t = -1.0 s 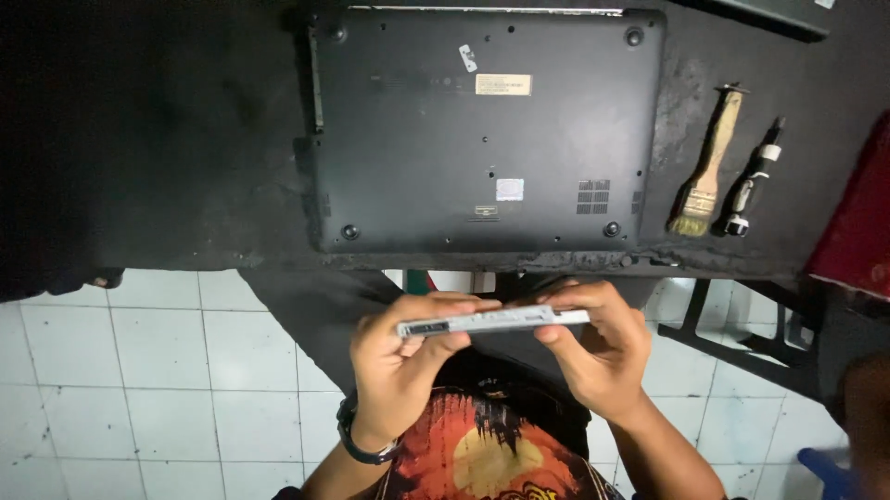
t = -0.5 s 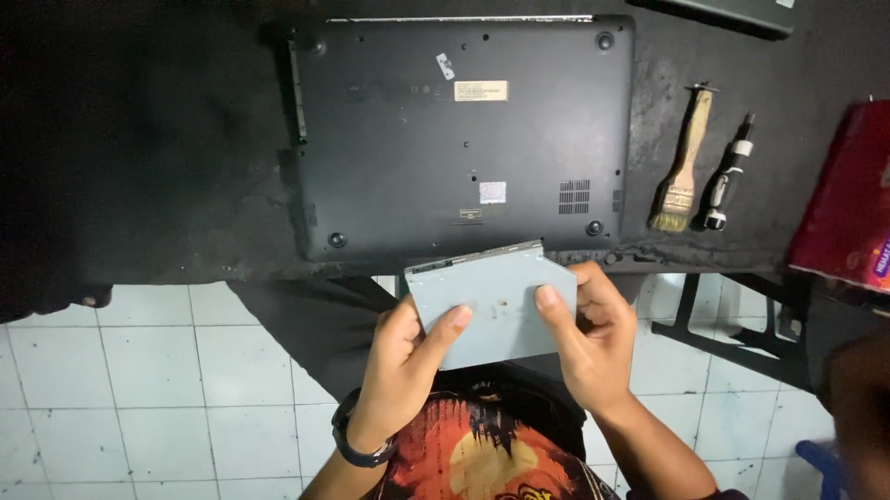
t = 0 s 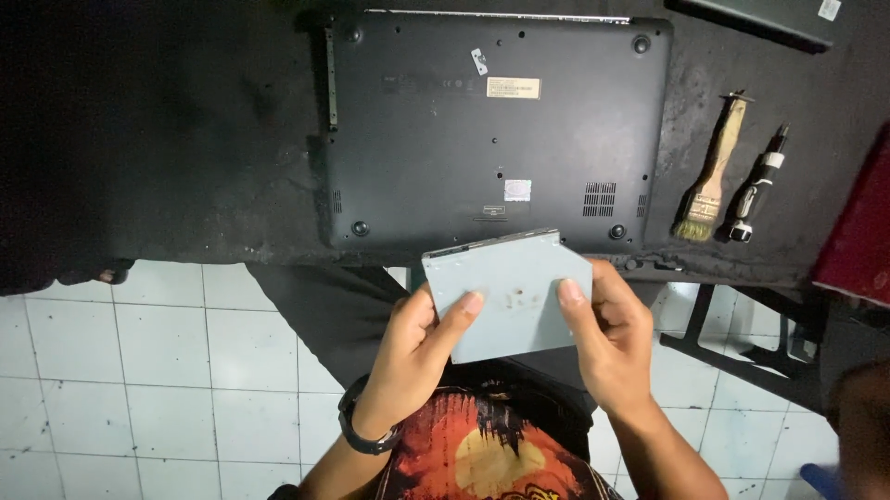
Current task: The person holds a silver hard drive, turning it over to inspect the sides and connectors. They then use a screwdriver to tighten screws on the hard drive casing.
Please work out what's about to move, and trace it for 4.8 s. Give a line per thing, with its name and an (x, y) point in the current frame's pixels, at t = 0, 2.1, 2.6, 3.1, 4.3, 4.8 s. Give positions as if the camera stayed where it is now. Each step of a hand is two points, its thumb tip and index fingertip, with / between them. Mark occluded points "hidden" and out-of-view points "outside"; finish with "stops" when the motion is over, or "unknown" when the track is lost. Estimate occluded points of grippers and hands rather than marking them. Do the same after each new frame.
silver slim drive: (509, 296) (552, 193) (539, 187) stops
black and white screwdriver: (759, 186) (759, 186) (759, 186) (759, 186) (759, 186) (866, 148)
right hand: (569, 286)/(554, 286) (621, 213)/(602, 221) (586, 215)/(612, 216) (583, 213)/(610, 216) (806, 208)/(818, 211) (873, 178)/outside

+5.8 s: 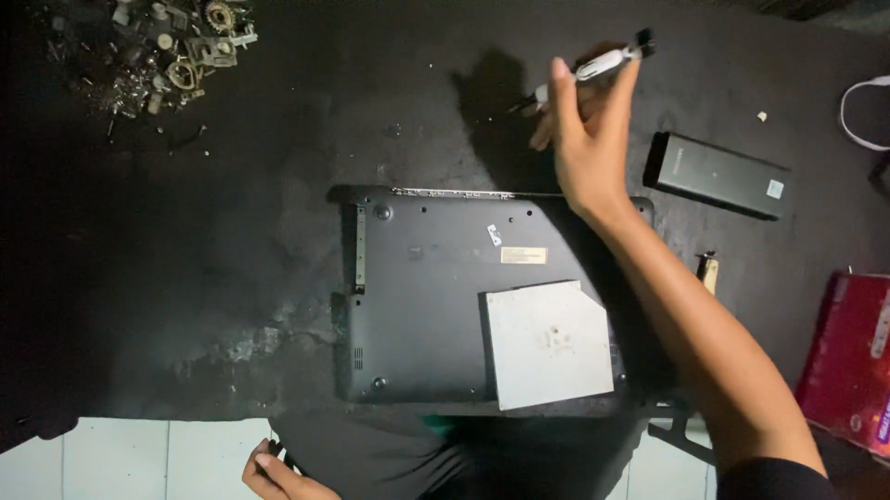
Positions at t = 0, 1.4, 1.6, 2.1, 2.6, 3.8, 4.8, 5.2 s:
black and white screwdriver: (591, 69) (562, 72) (561, 72) (593, 71) (666, 189) (649, 233) stops
left hand: (262, 455)/(268, 447) (261, 454)/(268, 445) (261, 456)/(269, 446) (259, 457)/(270, 443) outside/(247, 491) (543, 255)/(533, 249) (573, 272)/(567, 270) (568, 272)/(565, 267)
right hand: (557, 69)/(582, 66) (523, 79)/(559, 60) (519, 82)/(563, 49) (556, 71)/(587, 58) (642, 189)/(657, 183) (636, 233)/(640, 217) (630, 237)/(638, 220) (632, 239)/(640, 220)

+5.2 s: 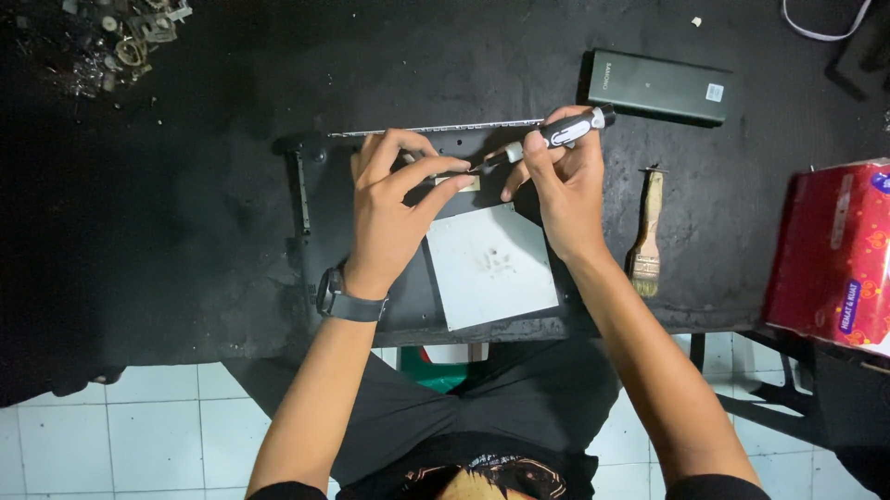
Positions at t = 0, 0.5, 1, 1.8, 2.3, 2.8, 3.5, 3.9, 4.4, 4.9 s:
black and white screwdriver: (552, 136) (560, 140) (566, 158) (562, 157) (542, 162) (535, 162) (513, 197) (554, 202) (712, 161) (684, 172)
left hand: (469, 173)/(465, 168) (473, 174)/(466, 171) (469, 172)/(463, 175) (470, 170)/(464, 175) (471, 177)/(469, 175) (450, 168)/(450, 172) (457, 169)/(457, 173) (483, 183)/(479, 186) (471, 174)/(468, 174) (474, 174)/(468, 176)
right hand: (535, 138)/(548, 123) (544, 139)/(559, 122) (537, 158)/(568, 137) (531, 159)/(560, 137) (500, 175)/(537, 146) (492, 167)/(524, 146) (484, 193)/(483, 175) (526, 200)/(526, 180) (670, 174)/(685, 151) (655, 199)/(662, 162)

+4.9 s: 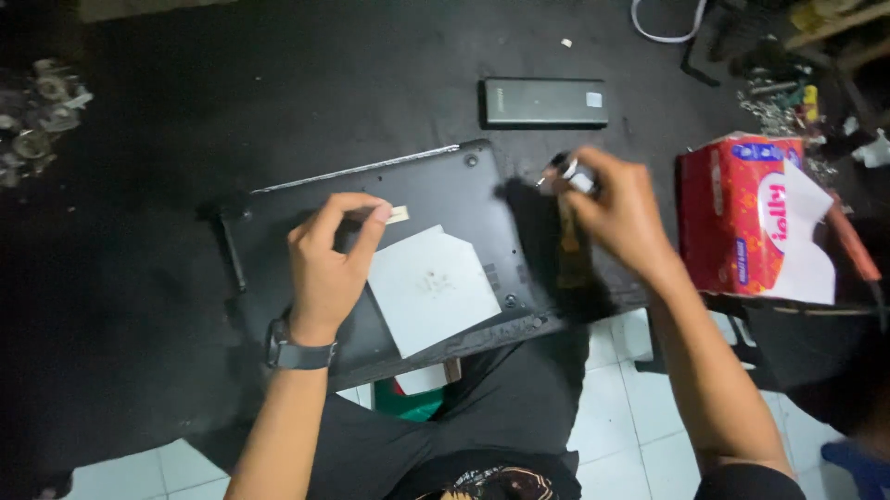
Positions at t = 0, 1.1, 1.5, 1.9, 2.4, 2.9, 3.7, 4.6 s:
black and white screwdriver: (576, 174) (429, 154) (425, 158) (436, 152) (441, 154) (439, 157) (438, 162) hidden
left hand: (387, 208)/(383, 211) (351, 194)/(352, 193) (355, 199)/(354, 196) (344, 191)/(343, 186) (361, 200)/(354, 195) (360, 199)/(356, 194) (361, 201)/(359, 196) (313, 205)/(309, 199)
right hand: (559, 201)/(556, 169) (430, 144)/(417, 148) (426, 151)/(411, 153) (441, 140)/(418, 143) (447, 144)/(426, 146) (445, 148)/(425, 149) (415, 167)/(419, 155) (436, 150)/(437, 143)

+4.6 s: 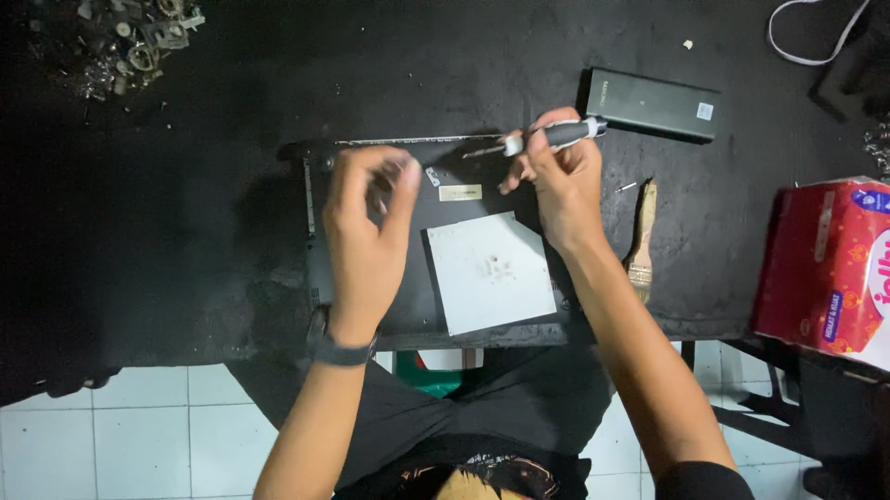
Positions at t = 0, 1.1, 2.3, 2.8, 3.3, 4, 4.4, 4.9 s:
silver slim drive: (491, 272) (492, 266) (479, 257) (478, 260) (478, 262) (491, 254) (488, 256) (486, 248)
black and white screwdriver: hidden (625, 241) (588, 205) (576, 214) (578, 216) (607, 223) (600, 227) (597, 218)
left hand: (412, 169)/(406, 161) (480, 265)/(449, 224) (461, 250)/(446, 208) (459, 248)/(450, 221) (464, 253)/(452, 220) (494, 266)/(487, 236) (495, 257)/(483, 241) (489, 250)/(479, 225)
right hand: (538, 135)/(537, 128) (644, 237)/(685, 218) (560, 228)/(613, 179) (524, 237)/(585, 192) (520, 243)/(579, 197) (537, 242)/(605, 198) (535, 243)/(600, 205) (536, 225)/(594, 201)

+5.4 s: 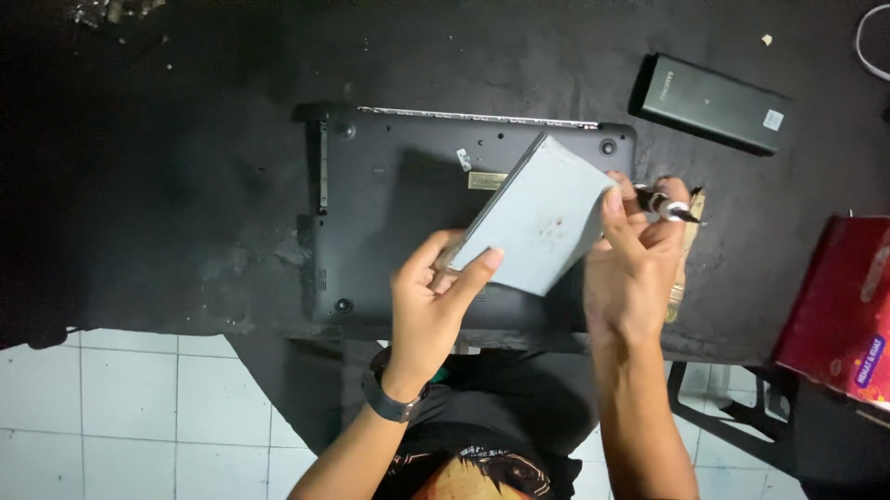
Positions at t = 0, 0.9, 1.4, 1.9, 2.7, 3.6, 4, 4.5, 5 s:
silver slim drive: (531, 215) (532, 257) (525, 261) (530, 274) (534, 280) (506, 263) (472, 254) (460, 252) (462, 248)
black and white screwdriver: (663, 206) (646, 235) (635, 237) (637, 254) (650, 259) (624, 243) (625, 251) (630, 261) (633, 260)
left hand: (499, 258)/(487, 244) (485, 270)/(472, 246) (466, 268)/(464, 247) (476, 285)/(481, 253) (479, 301)/(486, 260) (492, 269)/(475, 244) (451, 251)/(445, 246) (443, 252)/(438, 249) (446, 243)/(441, 241)
right hand: (612, 193)/(651, 186) (591, 232)/(641, 219) (575, 236)/(633, 222) (582, 252)/(629, 241) (588, 260)/(647, 256) (570, 236)/(621, 233) (605, 240)/(615, 241) (570, 271)/(618, 255) (566, 262)/(618, 253)

